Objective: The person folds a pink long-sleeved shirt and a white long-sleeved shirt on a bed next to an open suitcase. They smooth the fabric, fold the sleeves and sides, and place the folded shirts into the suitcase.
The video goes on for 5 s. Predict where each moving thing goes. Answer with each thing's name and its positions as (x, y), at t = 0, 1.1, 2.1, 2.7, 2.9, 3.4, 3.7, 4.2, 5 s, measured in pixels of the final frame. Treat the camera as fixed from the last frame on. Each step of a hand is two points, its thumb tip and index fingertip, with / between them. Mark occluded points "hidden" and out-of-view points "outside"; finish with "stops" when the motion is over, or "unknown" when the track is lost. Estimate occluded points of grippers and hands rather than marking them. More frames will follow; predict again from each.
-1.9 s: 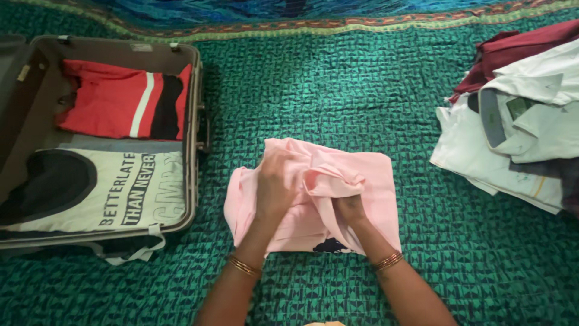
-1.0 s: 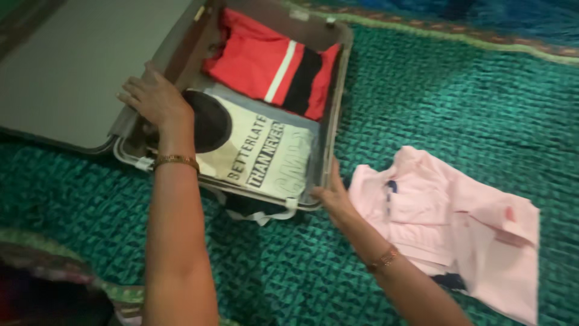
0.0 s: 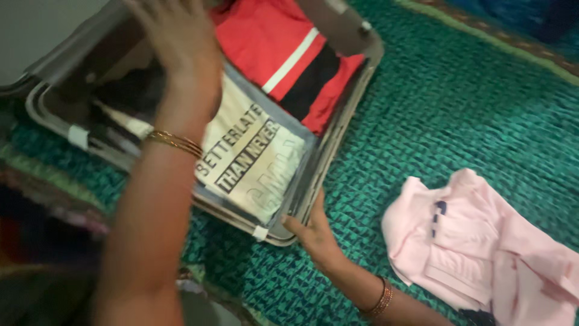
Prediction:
pink polo shirt: (489, 254) (489, 254) (528, 308) (516, 314) (489, 303) (481, 295) (490, 287) (506, 294) (518, 308)
open gray suitcase: (222, 104) (340, 133) (450, 216) stops
left hand: (203, 33)/outside (371, 174)/(368, 156) (459, 296)/(463, 252) (457, 281)/(459, 271) (448, 268)/(456, 261) (442, 259)/(450, 252) (445, 244)/(452, 238) (444, 253)/(450, 244) (443, 260)/(458, 246)
right hand: (285, 219)/(309, 177) (456, 264)/(463, 233) outside outside outside outside outside outside outside

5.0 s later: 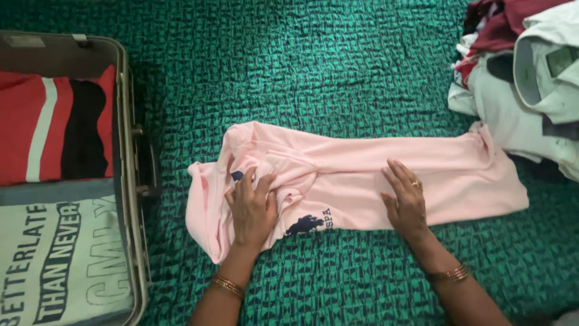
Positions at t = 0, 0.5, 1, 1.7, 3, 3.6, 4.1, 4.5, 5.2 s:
pink polo shirt: (348, 184) (352, 193) (354, 187) (361, 191) outside (339, 126) (321, 93) (326, 100) (343, 167)
left hand: (271, 194)/(270, 175) (274, 199)/(268, 175) (294, 205)/(281, 180) (285, 197)/(281, 178) outside (246, 268)/(250, 247) (151, 96)/(176, 95) (180, 150)/(174, 153) (209, 226)/(192, 232)
right hand: (380, 190)/(383, 168) (354, 218)/(354, 198) (343, 221)/(346, 193) (347, 192)/(356, 166) unknown

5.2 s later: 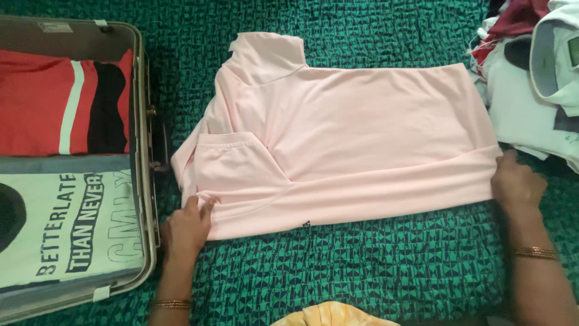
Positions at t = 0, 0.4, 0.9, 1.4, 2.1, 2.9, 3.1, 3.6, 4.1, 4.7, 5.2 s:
pink polo shirt: (339, 145) (342, 146) (337, 138) (344, 135) (333, 134) (327, 132) (334, 130) (331, 134) (328, 149) (326, 158) (335, 163)
left hand: (211, 198)/(196, 203) (217, 150)/(202, 136) (269, 162)/(265, 140) (272, 171)/(264, 150) (196, 151)/(218, 152) (196, 124)/(183, 109) (185, 122)/(178, 108) (198, 123)/(192, 112) (221, 122)/(212, 110) (217, 137)/(204, 109) (210, 132)/(209, 123)
right hand: (500, 160)/(510, 162) (386, 168)/(383, 162) (329, 189)/(324, 162) (426, 150)/(457, 131) (264, 174)/(261, 173) (265, 168)/(265, 165) (242, 95)/(234, 83) (236, 53)/(235, 52) (228, 144)/(224, 133) (444, 114)/(435, 108) (381, 150)/(373, 136)

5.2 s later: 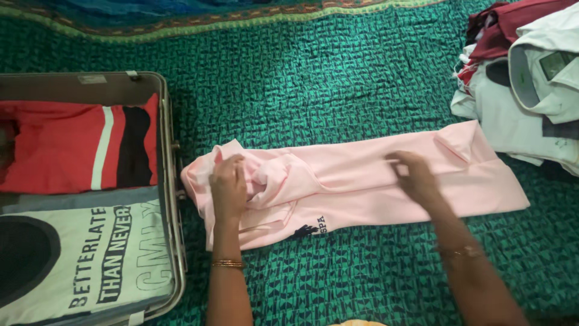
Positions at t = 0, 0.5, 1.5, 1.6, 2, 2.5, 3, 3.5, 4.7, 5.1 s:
pink polo shirt: (353, 186) (350, 185) (358, 181) (357, 183) (356, 186) (354, 185) (353, 184) (348, 184) (351, 181) (316, 191)
left hand: (235, 164)/(233, 156) (221, 177)/(224, 157) (235, 159)/(229, 156) (246, 166)/(237, 158) (231, 169)/(220, 165) (230, 165)/(228, 159) (257, 174)/(246, 155) (283, 171)/(277, 156) (366, 180)/(360, 172) (367, 150)/(379, 154)
right hand: (395, 171)/(386, 158) (300, 187)/(295, 179) (295, 214)/(297, 199) (295, 216)/(296, 201) (293, 228)/(291, 212) (298, 230)/(291, 219) (300, 178)/(308, 155) (292, 190)/(299, 159) (490, 156)/(516, 156) (413, 172)/(414, 166)

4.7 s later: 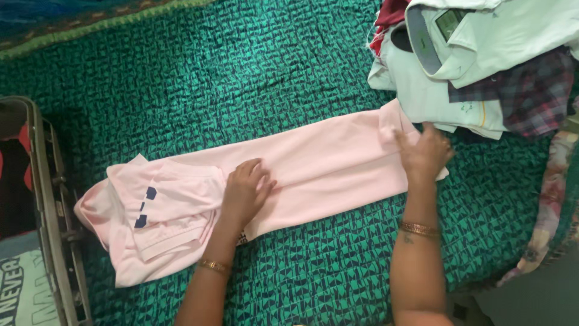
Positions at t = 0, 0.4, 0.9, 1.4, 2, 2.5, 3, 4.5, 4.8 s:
pink polo shirt: (262, 186) (220, 204) (221, 204) (223, 204) (218, 204) (220, 200) (221, 202) (194, 202) (197, 207)
left hand: (273, 183)/(266, 175) (271, 150)/(287, 151) (272, 153)/(279, 151) (252, 157)/(249, 149) (246, 160)/(256, 156) (255, 165)/(259, 163) (275, 199)/(258, 172) (146, 219)/(136, 185) (142, 207)/(116, 208)
right hand: (399, 135)/(423, 132) (317, 169)/(320, 160) (299, 155)/(292, 143) (295, 156)/(292, 144) (307, 146)/(302, 134) (334, 133)/(327, 130) (333, 133)/(327, 132) (329, 136)/(324, 134) (272, 174)/(278, 159)

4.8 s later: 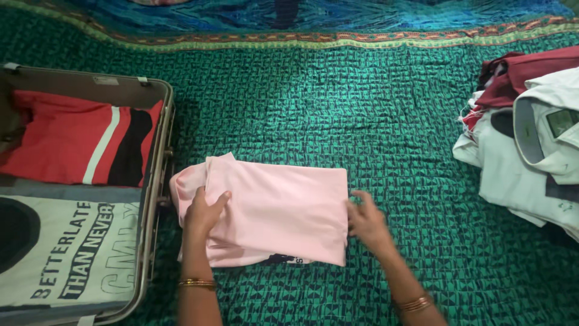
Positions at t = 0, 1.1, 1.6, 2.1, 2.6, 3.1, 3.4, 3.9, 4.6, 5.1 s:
pink polo shirt: (267, 211) (305, 206) (312, 208) (319, 192) (309, 187) (315, 185) (310, 177) stops
left hand: (230, 195)/(207, 189) (253, 199)/(245, 178) (287, 189)/(267, 167) (271, 161)/(266, 151) (238, 217)/(242, 207) (256, 170)/(249, 154) (243, 154)/(241, 150) (232, 158)/(228, 157) (232, 161)/(230, 156) (262, 195)/(258, 187)
right hand: (349, 203)/(356, 191) (355, 188)/(363, 168) (359, 179)/(374, 158) (380, 164)/(382, 158) (421, 218)/(404, 210) (278, 169)/(283, 157) (293, 140)/(292, 144) (300, 154)/(302, 148) (290, 166)/(291, 168) (291, 177)/(288, 173)

